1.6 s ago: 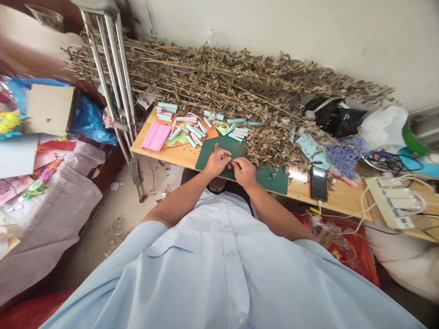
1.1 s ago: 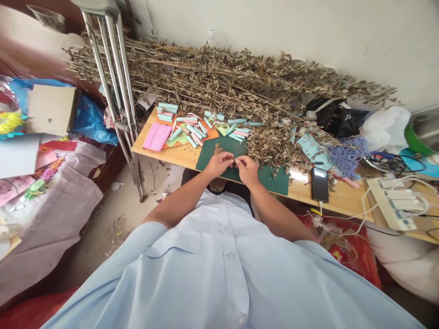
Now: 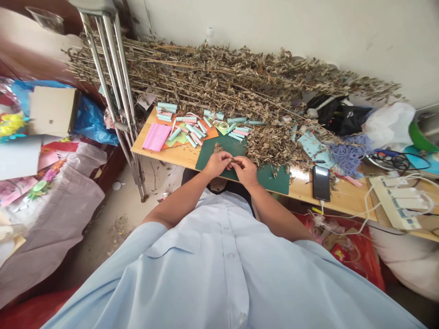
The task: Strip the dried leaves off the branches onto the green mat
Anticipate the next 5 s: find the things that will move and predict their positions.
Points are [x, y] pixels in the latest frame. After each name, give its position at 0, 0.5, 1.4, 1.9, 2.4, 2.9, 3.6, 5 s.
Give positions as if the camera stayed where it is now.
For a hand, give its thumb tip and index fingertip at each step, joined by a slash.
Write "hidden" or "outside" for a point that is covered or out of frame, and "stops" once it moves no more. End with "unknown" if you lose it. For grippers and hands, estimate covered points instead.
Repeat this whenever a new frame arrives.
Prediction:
left hand: [232, 159]/[233, 160] [232, 160]/[232, 161] [233, 161]/[232, 158] [234, 161]/[232, 159] [233, 161]/[232, 157] [234, 161]/[232, 157] [228, 155]/[227, 153] [229, 155]/[228, 152]

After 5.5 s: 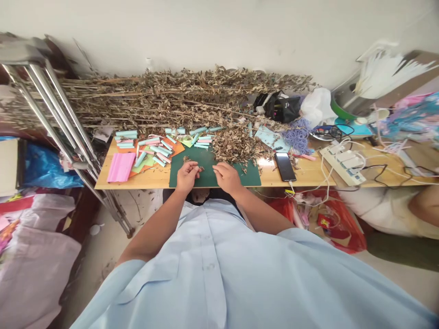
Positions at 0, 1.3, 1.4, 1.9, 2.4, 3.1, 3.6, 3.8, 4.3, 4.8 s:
small dried leafy sprig: hidden hidden hidden [233, 157] [206, 167] [202, 172] stops
left hand: [199, 167]/[198, 164] [200, 169]/[200, 166] [200, 169]/[200, 166] [201, 169]/[200, 166] [195, 157]/[208, 159] [201, 168]/[201, 166] [208, 172]/[206, 172] stops
right hand: [217, 170]/[212, 167] [231, 156]/[230, 152] [234, 153]/[234, 149] [231, 156]/[232, 152] [209, 167]/[207, 161] [210, 170]/[206, 165] [208, 170]/[206, 168] [203, 172]/[204, 171] [202, 169]/[206, 171] [203, 167]/[208, 172]

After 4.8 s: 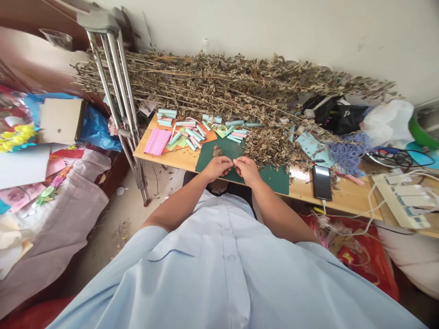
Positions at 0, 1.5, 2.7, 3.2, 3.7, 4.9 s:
right hand: [233, 158]/[236, 164] [243, 152]/[243, 159] [231, 158]/[235, 164] [239, 151]/[241, 158] stops

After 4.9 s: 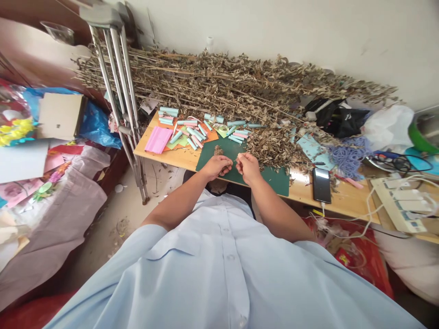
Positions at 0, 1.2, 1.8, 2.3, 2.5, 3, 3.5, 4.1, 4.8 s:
right hand: [238, 153]/[240, 159] [231, 165]/[232, 163] [233, 162]/[235, 159] [234, 160]/[236, 158] [236, 159]/[238, 157] [232, 177]/[234, 176] [235, 162]/[235, 156] stops

